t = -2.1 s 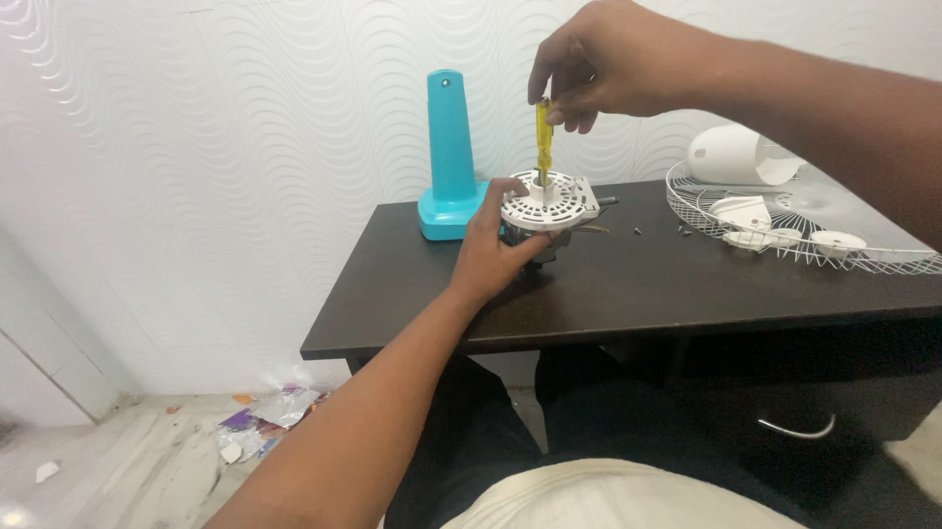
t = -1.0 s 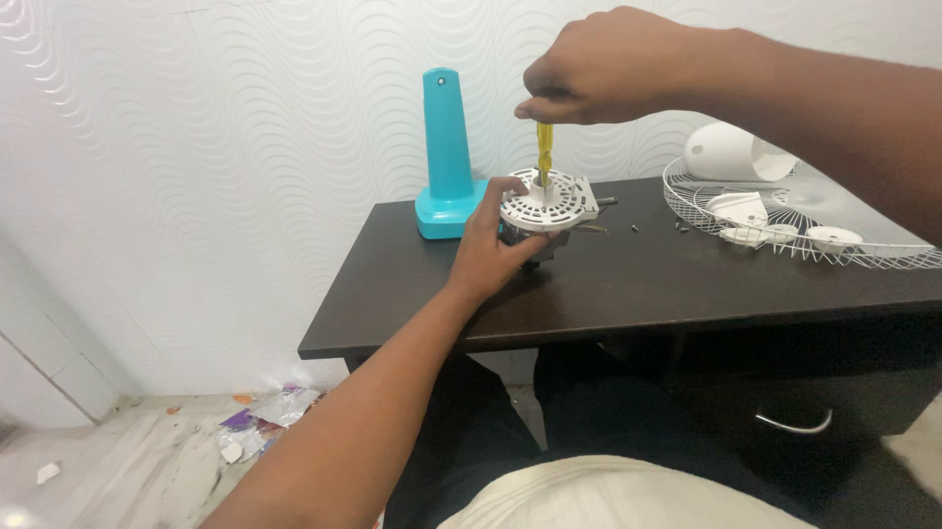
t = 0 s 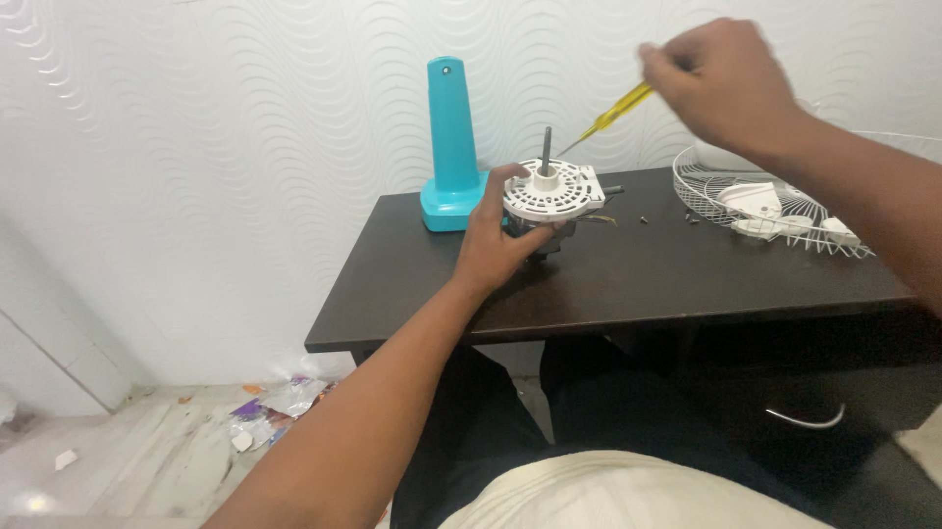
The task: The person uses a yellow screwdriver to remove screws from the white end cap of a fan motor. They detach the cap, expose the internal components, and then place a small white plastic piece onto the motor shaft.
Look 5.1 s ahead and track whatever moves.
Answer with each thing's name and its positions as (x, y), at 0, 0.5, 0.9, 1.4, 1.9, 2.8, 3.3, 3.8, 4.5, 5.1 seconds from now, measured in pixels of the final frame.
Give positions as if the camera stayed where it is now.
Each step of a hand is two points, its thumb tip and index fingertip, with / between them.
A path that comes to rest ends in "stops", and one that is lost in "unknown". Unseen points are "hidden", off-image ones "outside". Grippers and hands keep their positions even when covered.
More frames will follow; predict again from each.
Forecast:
fan motor with white end cap: (549, 198) (539, 204) (548, 217) (551, 228) (548, 229) (546, 219) stops
yellow screwdriver: (611, 115) (667, 239) (659, 242) stops
small metal screw: (643, 219) (643, 219) (643, 219) (643, 219) (643, 219) (643, 219) (648, 214) (634, 209) (555, 196) (547, 197)
left hand: (561, 227)/(528, 171) (550, 243)/(516, 166) (556, 263)/(521, 176) (557, 269)/(535, 199) (554, 269)/(533, 199) (547, 260)/(520, 195) stops
right hand: (647, 61)/(668, 102) (689, 258)/(694, 245) (629, 274)/(641, 194) (553, 295)/(544, 173) (553, 298)/(531, 176) (662, 197)/(654, 146) (650, 208)/(643, 203) (637, 207)/(637, 201) (561, 189)/(554, 184) (550, 191)/(545, 184)

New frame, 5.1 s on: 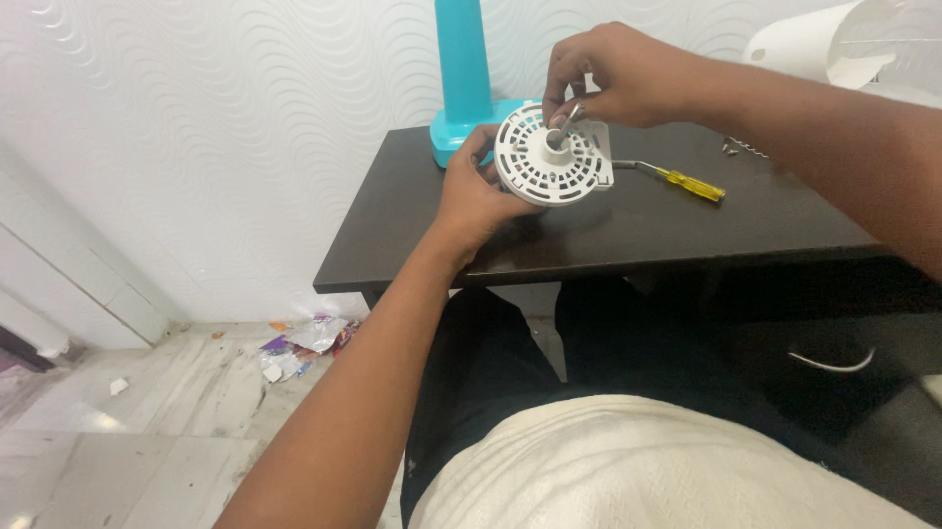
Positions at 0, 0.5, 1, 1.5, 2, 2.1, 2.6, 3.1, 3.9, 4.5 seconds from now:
fan motor with white end cap: (549, 156) (550, 161) (549, 159) (543, 154) (547, 162) (549, 161) (549, 166) (550, 168) (553, 175) (551, 176)
yellow screwdriver: (684, 182) (684, 182) (684, 182) (684, 182) (648, 94) (629, 90) (620, 102) (619, 114) (616, 131) (607, 138)
left hand: (552, 202)/(518, 133) (553, 206)/(522, 136) (553, 204)/(523, 134) (550, 200)/(514, 136) (556, 204)/(518, 137) (557, 204)/(518, 138) (557, 208)/(523, 144) (563, 207)/(522, 144) (565, 212)/(524, 154) (564, 213)/(522, 156)
right hand: (559, 125)/(554, 116) (565, 128)/(561, 114) (572, 128)/(563, 113) (643, 144)/(664, 127) (684, 89)/(676, 93) (664, 86)/(646, 77) (657, 93)/(641, 83) (647, 102)/(648, 92) (631, 137)/(641, 117) (635, 138)/(644, 125)

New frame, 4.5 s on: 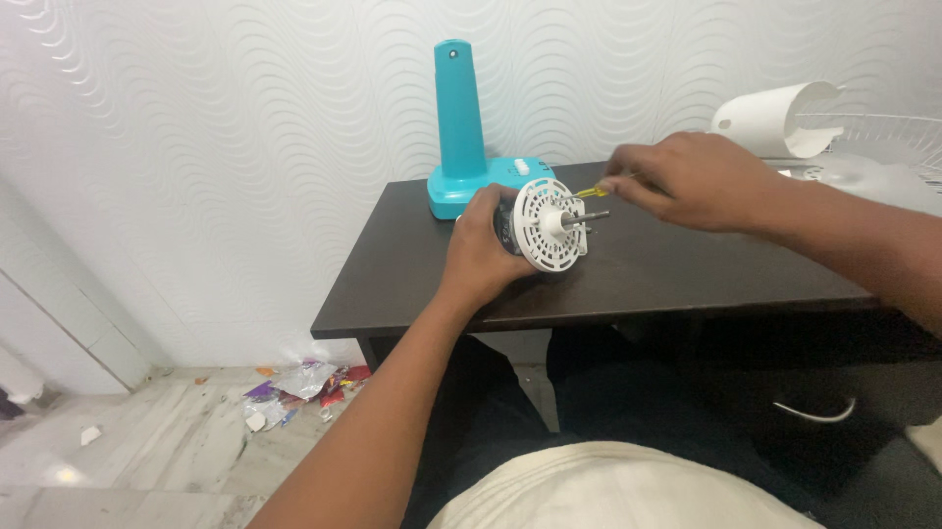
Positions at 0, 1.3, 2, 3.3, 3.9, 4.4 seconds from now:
fan motor with white end cap: (543, 225) (540, 225) (544, 233) (541, 223) (523, 193) (537, 187)
yellow screwdriver: (593, 193) (587, 193) (646, 198) (644, 239) stops
left hand: (554, 259)/(517, 206) (552, 260)/(513, 208) (556, 265)/(524, 210) (556, 253)/(514, 202) (536, 226)/(487, 181) (555, 218)/(505, 181)
right hand: (618, 193)/(626, 181) (612, 193)/(628, 187) (654, 188)/(662, 185) (689, 234)/(692, 224) (675, 231)/(664, 230) (654, 168)/(651, 155)

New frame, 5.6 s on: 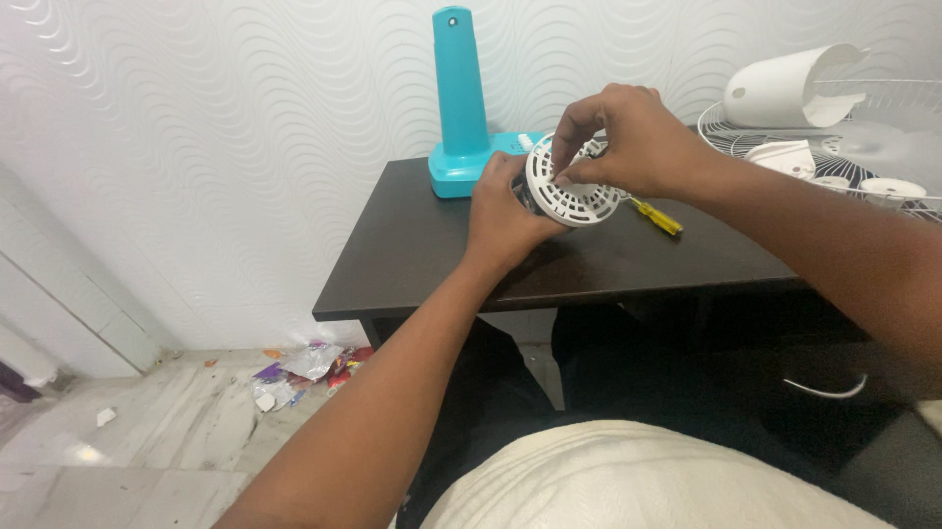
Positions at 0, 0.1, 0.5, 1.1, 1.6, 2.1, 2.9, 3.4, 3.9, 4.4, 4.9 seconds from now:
fan motor with white end cap: (568, 182) (566, 183) (561, 178) (557, 176) (540, 165) stops
yellow screwdriver: (655, 215) (655, 215) (655, 215) (655, 215) (649, 211) (606, 57) (549, 122) (547, 120) (549, 105) (543, 112) (538, 110)
small metal screw: (553, 182) (552, 181) (547, 176) (543, 174) (521, 162) stops
left hand: (580, 219)/(549, 160) (578, 218)/(547, 161) (576, 212)/(540, 160) (576, 210)/(539, 161) (559, 194)/(509, 157) (557, 195)/(506, 158) stops
right hand: (564, 182)/(565, 164) (562, 183)/(563, 166) (555, 187)/(562, 172) (550, 182)/(558, 156) (659, 233)/(682, 222) (627, 51)/(622, 41) (565, 101)/(602, 96) (568, 111)/(593, 90) (556, 131)/(550, 75) (555, 116)/(557, 82) (544, 111)/(562, 81)

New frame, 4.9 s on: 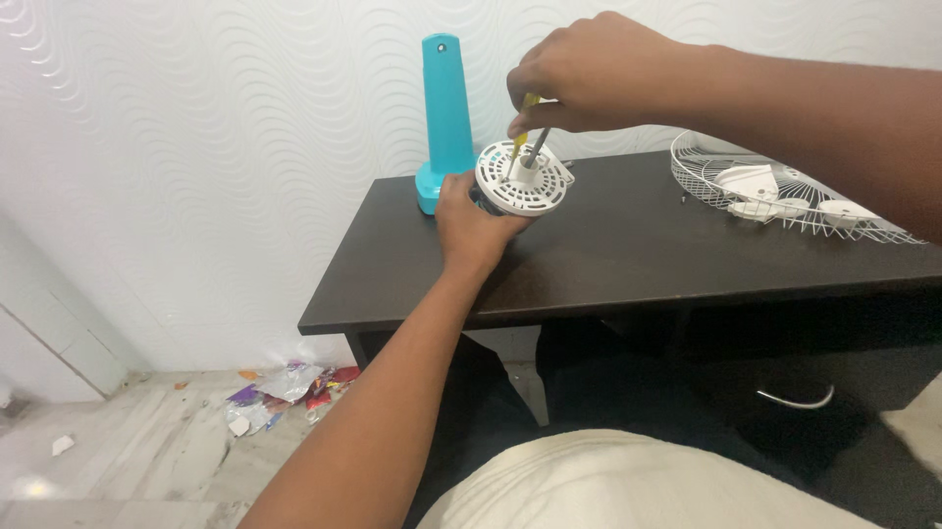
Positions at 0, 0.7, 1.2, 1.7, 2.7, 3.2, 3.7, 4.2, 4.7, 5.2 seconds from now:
yellow screwdriver: (523, 132) (520, 125) (543, 391) (542, 295) (539, 87) (504, 93) (502, 106) (503, 119) (501, 134) (497, 134)
right hand: (528, 132)/(544, 105) (532, 124)/(527, 105) (581, 282)/(574, 276) (568, 419)/(556, 408) (547, 106)/(533, 89) (509, 112)/(503, 100) (511, 114)/(499, 109) (516, 117)/(504, 118) (500, 121)/(543, 112) (499, 130)/(525, 106)

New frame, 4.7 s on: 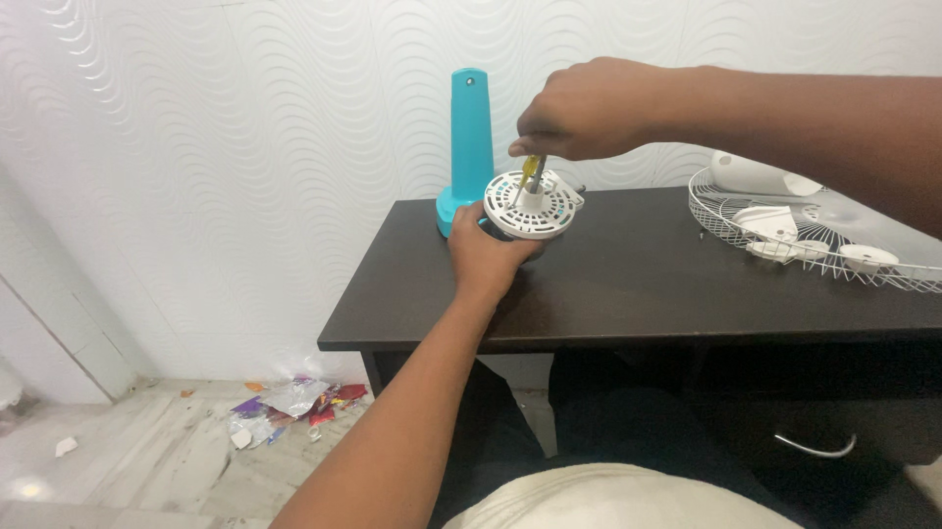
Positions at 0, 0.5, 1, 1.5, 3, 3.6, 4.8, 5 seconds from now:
left hand: (547, 237)/(498, 207) (549, 240)/(501, 209) (551, 243)/(506, 211) (545, 237)/(497, 202) (548, 236)/(493, 205) (565, 237)/(507, 209) stops
right hand: (527, 154)/(568, 147) (525, 162)/(551, 141) (538, 159)/(551, 140) (518, 169)/(540, 144) (549, 180)/(547, 157) (555, 161)/(552, 158) (540, 170)/(557, 158) (542, 168)/(577, 154)

